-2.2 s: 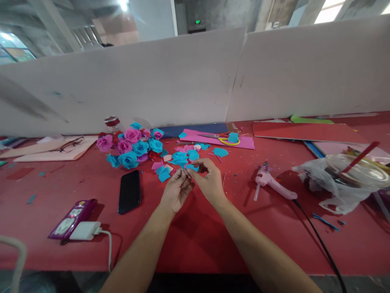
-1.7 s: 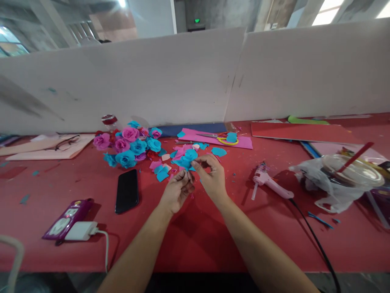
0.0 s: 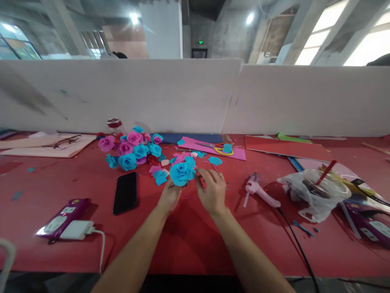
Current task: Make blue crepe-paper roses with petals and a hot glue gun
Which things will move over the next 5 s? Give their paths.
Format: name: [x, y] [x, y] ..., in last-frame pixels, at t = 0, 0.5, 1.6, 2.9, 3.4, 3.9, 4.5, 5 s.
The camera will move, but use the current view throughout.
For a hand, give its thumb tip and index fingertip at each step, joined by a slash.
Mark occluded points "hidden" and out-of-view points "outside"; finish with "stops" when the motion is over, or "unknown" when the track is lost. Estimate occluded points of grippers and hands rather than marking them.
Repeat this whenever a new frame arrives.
blue crepe-paper rose: [182, 172] [173, 164] [182, 167] [184, 165] [184, 165] [183, 164] [184, 165] [182, 169]
pink hot glue gun: [258, 190] [255, 187] [203, 187] [203, 188] [200, 185] [197, 187] [199, 186] [235, 183]
left hand: [187, 179]/[186, 181] [178, 172]/[179, 176] [187, 177]/[190, 182] [187, 176]/[189, 180] [188, 177]/[188, 180] [187, 177]/[188, 180] [187, 177]/[189, 179] [188, 178]/[186, 182]
right hand: [201, 176]/[198, 171] [262, 198]/[262, 189] [205, 196]/[208, 197] [203, 196]/[206, 194] [203, 193]/[204, 192] [202, 193]/[205, 194] [202, 191]/[206, 194] [231, 190]/[232, 186]

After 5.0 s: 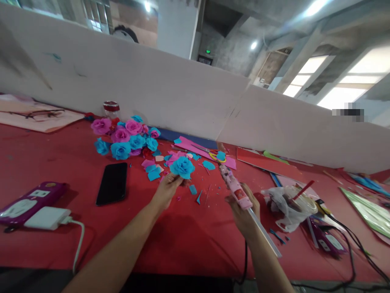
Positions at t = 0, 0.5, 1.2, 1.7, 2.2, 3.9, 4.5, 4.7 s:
blue crepe-paper rose: [182, 168] [171, 162] [184, 165] [185, 165] [185, 165] [180, 166] [176, 163] [183, 165]
pink hot glue gun: [235, 187] [254, 171] [208, 183] [205, 184] [206, 183] [221, 187] [237, 188] [214, 188]
right hand: [228, 194]/[229, 190] [246, 175]/[239, 179] [203, 191]/[205, 194] [200, 192]/[206, 193] [202, 191]/[207, 193] [218, 193]/[221, 192] [231, 195]/[230, 192] [211, 199]/[215, 199]

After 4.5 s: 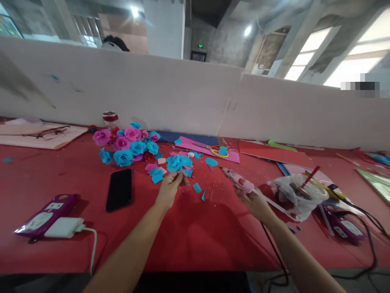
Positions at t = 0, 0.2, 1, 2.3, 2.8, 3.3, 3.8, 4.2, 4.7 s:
blue crepe-paper rose: [175, 164] [183, 165] [183, 165] [151, 156] [128, 157] [142, 155] [163, 158] [171, 160] [181, 163]
pink hot glue gun: [239, 181] [215, 185] [209, 179] [245, 180] [251, 184] stops
blue crepe-paper petal: hidden hidden hidden hidden [185, 160] [185, 160] [189, 159] [187, 168] [185, 171]
left hand: [185, 175]/[185, 179] [188, 177]/[188, 180] [188, 177]/[187, 180] [164, 166]/[163, 171] [137, 170]/[140, 171] [149, 167]/[149, 173] [170, 168]/[169, 172] [177, 170]/[177, 171] [185, 177]/[181, 176]
right hand: [235, 190]/[233, 187] [213, 195]/[217, 195] [203, 188]/[207, 190] [251, 184]/[247, 182] [172, 175]/[170, 176] [185, 165]/[183, 165] [195, 162]/[195, 158] [192, 172]/[194, 171] [185, 174]/[187, 175]

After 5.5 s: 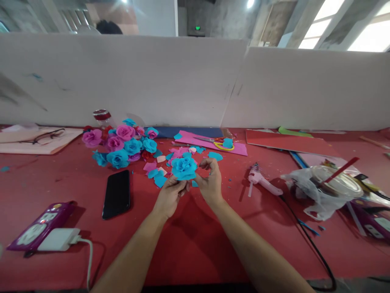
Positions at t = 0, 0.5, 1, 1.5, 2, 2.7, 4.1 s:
blue crepe-paper rose: [184, 167] [184, 168] [179, 164] [184, 167] [183, 166] [191, 163] [184, 169]
left hand: [188, 178]/[187, 183] [190, 180]/[187, 184] [184, 175]/[183, 179] [187, 180]/[185, 185] [186, 180]/[183, 185] [185, 178]/[185, 172] [186, 175]/[186, 172]
right hand: [195, 171]/[201, 167] [194, 170]/[202, 159] [193, 177]/[190, 176] [187, 177]/[186, 175] [187, 176]/[185, 177] [190, 173]/[187, 168] [186, 178]/[181, 178]

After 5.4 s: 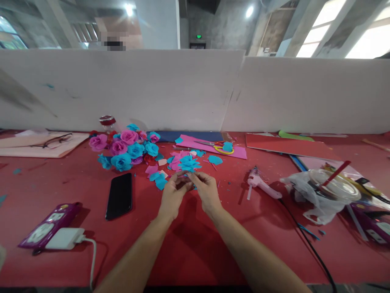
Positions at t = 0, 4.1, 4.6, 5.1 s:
pink hot glue gun: [261, 183] [220, 181] [250, 183] [250, 183]
left hand: [192, 182]/[188, 172] [178, 175]/[181, 170] [181, 175]/[181, 170] [184, 177]/[184, 173]
right hand: [190, 174]/[188, 178] [219, 187]/[224, 187] [195, 177]/[191, 177] [190, 174]/[188, 176]

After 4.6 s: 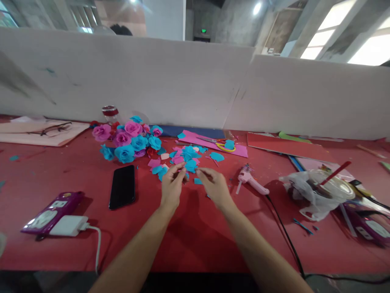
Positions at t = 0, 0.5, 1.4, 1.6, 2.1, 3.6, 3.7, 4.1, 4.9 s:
blue crepe-paper rose: [190, 154] [199, 155] [190, 160] stops
left hand: [186, 169]/[186, 165] [189, 171]/[189, 167] [186, 169]/[186, 170] [186, 169]/[186, 171] [186, 170]/[187, 173] [183, 173]/[184, 165] [187, 172]/[187, 167] [189, 171]/[187, 170] [192, 172]/[188, 171]
right hand: [200, 171]/[195, 171] [195, 168]/[193, 170] [189, 172]/[188, 177] [188, 173]/[187, 177] [188, 173]/[188, 177] [192, 170]/[191, 175] [193, 170]/[190, 173] [191, 173]/[186, 171] [196, 169]/[198, 174]

